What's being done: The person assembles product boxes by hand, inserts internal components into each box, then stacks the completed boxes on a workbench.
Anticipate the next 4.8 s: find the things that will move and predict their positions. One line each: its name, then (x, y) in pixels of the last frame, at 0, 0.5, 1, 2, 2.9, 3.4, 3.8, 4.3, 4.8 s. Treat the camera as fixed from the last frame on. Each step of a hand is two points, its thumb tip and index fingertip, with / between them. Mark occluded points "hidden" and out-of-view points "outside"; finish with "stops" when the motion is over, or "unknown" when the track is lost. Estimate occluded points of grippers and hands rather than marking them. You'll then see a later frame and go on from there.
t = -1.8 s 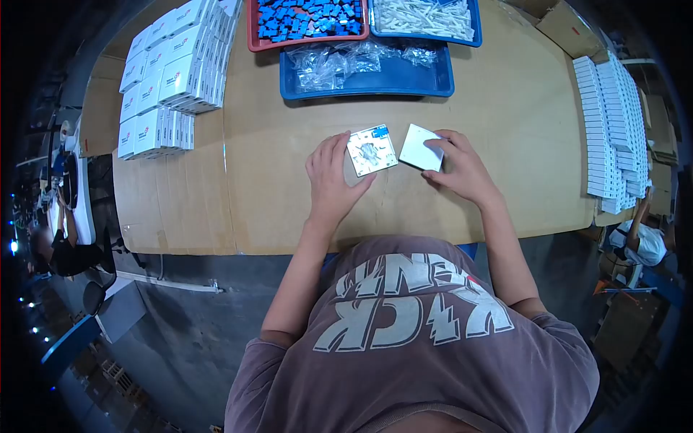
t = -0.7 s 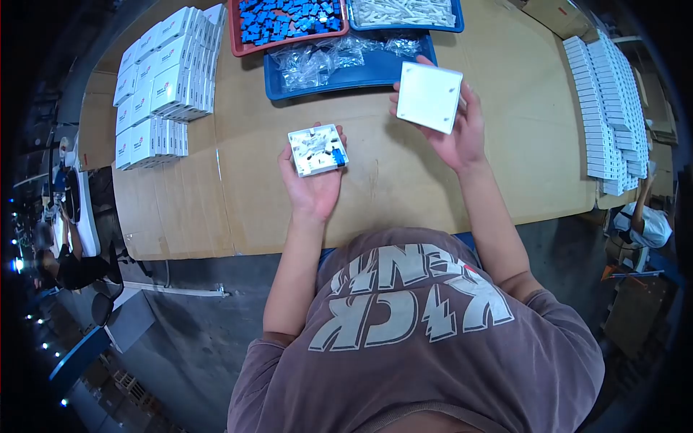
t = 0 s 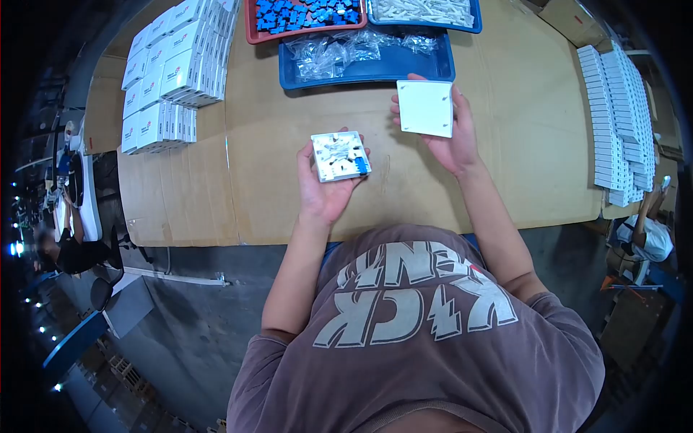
white plastic box base with blue connector: (340, 156) (370, 160) (369, 162) (382, 159) (368, 162) (377, 161) (382, 157) (378, 144) (405, 131)
white square box lid with logo: (424, 108) (383, 128) (369, 141) (382, 140) (375, 151) (379, 157) (382, 153) (378, 142) (402, 140)
left hand: (311, 142)/(348, 130) (338, 137)/(380, 134) (341, 139)/(377, 130) (355, 134)/(391, 133) (343, 133)/(379, 131) (356, 135)/(379, 131) (388, 153)/(384, 124) (376, 143)/(372, 120) (377, 147)/(349, 112)
right hand: (455, 85)/(408, 78) (391, 124)/(369, 113) (377, 148)/(359, 131) (378, 137)/(363, 133) (371, 159)/(357, 133) (383, 141)/(365, 126) (401, 135)/(392, 125) (394, 140)/(392, 120) (401, 150)/(404, 105)

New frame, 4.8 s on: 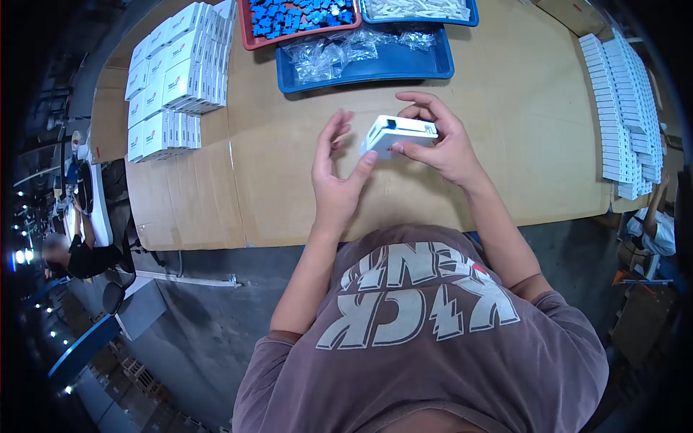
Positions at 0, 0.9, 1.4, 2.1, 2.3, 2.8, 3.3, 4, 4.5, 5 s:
white plastic box base with blue connector: (401, 130) (394, 143) (395, 141) (385, 149) (390, 152) (376, 142) (373, 131) (496, 111) (633, 158) (644, 151)
white square box lid with logo: (398, 139) (395, 152) (394, 150) (387, 158) (390, 164) hidden hidden hidden hidden hidden
left hand: (373, 147)/(344, 114) (386, 164)/(380, 138) (387, 160)/(375, 130) (387, 168)/(380, 150) (359, 149)/(378, 136) (374, 154)/(370, 137) (374, 150)/(359, 139) (395, 170)/(394, 154) (394, 171)/(395, 160) (396, 168)/(397, 161)
right hand: (398, 149)/(399, 103) (406, 162)/(401, 132) (404, 153)/(402, 125) (397, 159)/(392, 137) (404, 159)/(395, 134) (392, 144)/(389, 125) (384, 147)/(397, 105) (499, 107)/(509, 93) (636, 142)/(639, 163) (637, 136)/(646, 162)

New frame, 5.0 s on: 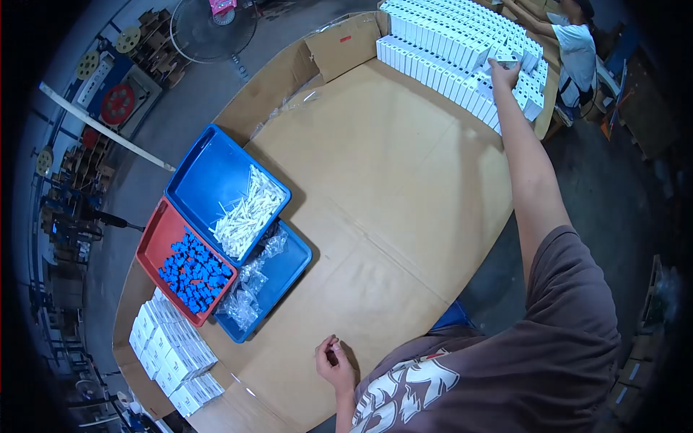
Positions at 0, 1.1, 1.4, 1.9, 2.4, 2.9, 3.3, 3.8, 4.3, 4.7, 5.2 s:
white plastic box with logo: hidden hidden hidden hidden hidden hidden hidden hidden hidden (140, 306) (135, 328)
left hand: (334, 345)/(332, 339) (327, 348)/(323, 344) (308, 356)/(303, 350) (244, 371)/(240, 367) (235, 354)/(227, 352) (240, 351)/(230, 345) (240, 350)/(230, 345) (241, 353)/(233, 349) (240, 354)/(232, 350) (236, 354)/(229, 352) (236, 356)/(229, 355)
right hand: (486, 61)/(515, 63) (431, 151)/(428, 135) (361, 235)/(354, 223) (284, 326)/(280, 306) (155, 294)/(154, 286) (138, 286)/(141, 288) (148, 297)/(151, 298) (152, 320)/(153, 316) (153, 312)/(151, 306) (141, 305)/(134, 301) (139, 326)/(120, 311)

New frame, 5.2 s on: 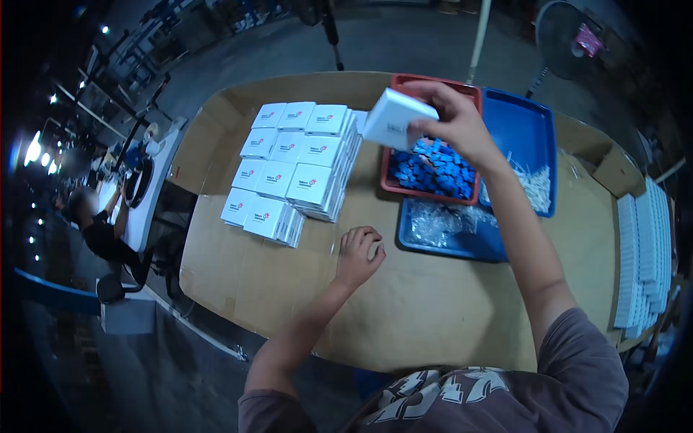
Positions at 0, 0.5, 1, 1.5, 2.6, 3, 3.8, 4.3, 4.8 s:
white plastic box with logo: (398, 119) (518, 289) (489, 337) (485, 339) (475, 340) (470, 332) (474, 343) (472, 342) (472, 348)
left hand: (380, 247)/(377, 240) (380, 249)/(378, 240) (486, 323)/(498, 324) (480, 327)/(491, 323) (470, 329)/(479, 321) (473, 331)/(467, 306) (476, 344)/(472, 314) (486, 358)/(473, 320) (491, 365)/(474, 323)
right hand: (413, 126)/(406, 89) (523, 296)/(542, 267) (492, 331)/(496, 309) (477, 356)/(493, 319) (491, 356)/(484, 322) (473, 353)/(477, 327) (480, 356)/(482, 336) (482, 347)/(473, 328) (478, 348)/(470, 330)

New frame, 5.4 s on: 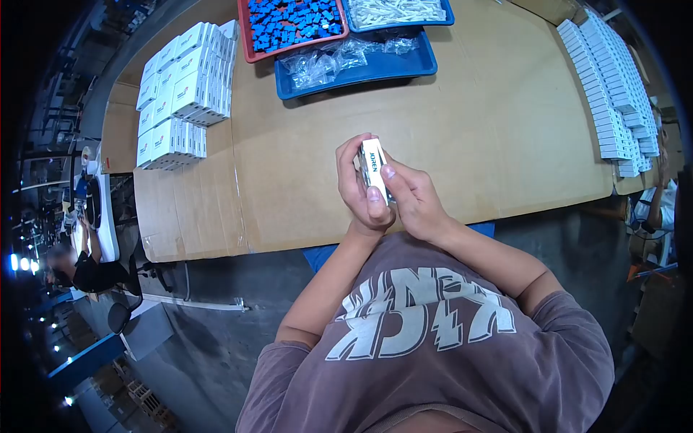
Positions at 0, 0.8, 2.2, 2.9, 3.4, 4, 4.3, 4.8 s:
white plastic box with logo: (375, 171) (379, 155) (381, 150) (381, 151) (380, 156) (380, 163) (376, 159) (397, 158)
left hand: (376, 185)/(361, 136) (386, 180)/(354, 121) (383, 147)/(371, 127) (375, 147)/(386, 139) (373, 151)/(392, 153) (372, 156)/(394, 163) (370, 155)/(373, 140) (411, 187)/(370, 123)
right hand: (384, 171)/(370, 146) (397, 151)/(375, 142) (409, 156)/(395, 127) (399, 170)/(394, 143) (400, 173)/(394, 147) (399, 180)/(395, 154) (402, 180)/(390, 155) (401, 159)/(394, 139)

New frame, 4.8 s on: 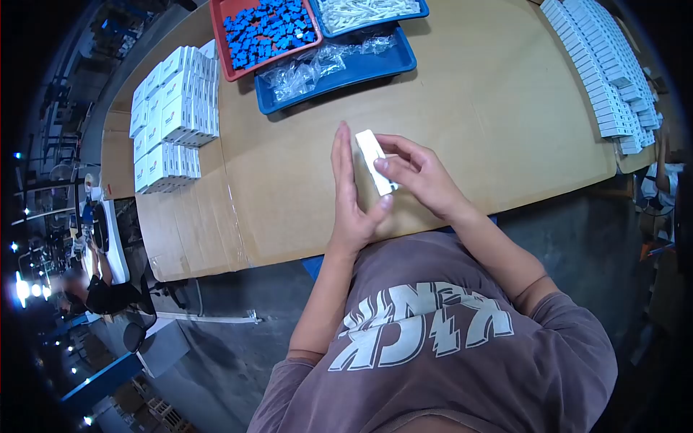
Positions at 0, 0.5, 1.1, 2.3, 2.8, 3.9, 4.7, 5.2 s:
white plastic box with logo: (376, 162) (348, 162) (350, 177) (347, 173) (344, 178) (343, 168) (374, 173) (354, 165)
left hand: (390, 191)/(343, 129) (321, 182)/(328, 127) (324, 200)/(336, 141) (348, 194)/(325, 141) (350, 191)/(330, 152) (324, 173)/(330, 141) (350, 169)/(378, 155) (350, 166)/(343, 147)
right hand: (378, 163)/(372, 143) (356, 196)/(357, 148) (363, 203)/(363, 160) (372, 160)/(360, 157) (354, 187)/(345, 162) (369, 205)/(361, 147) (380, 199)/(368, 142) (381, 172)/(365, 145)

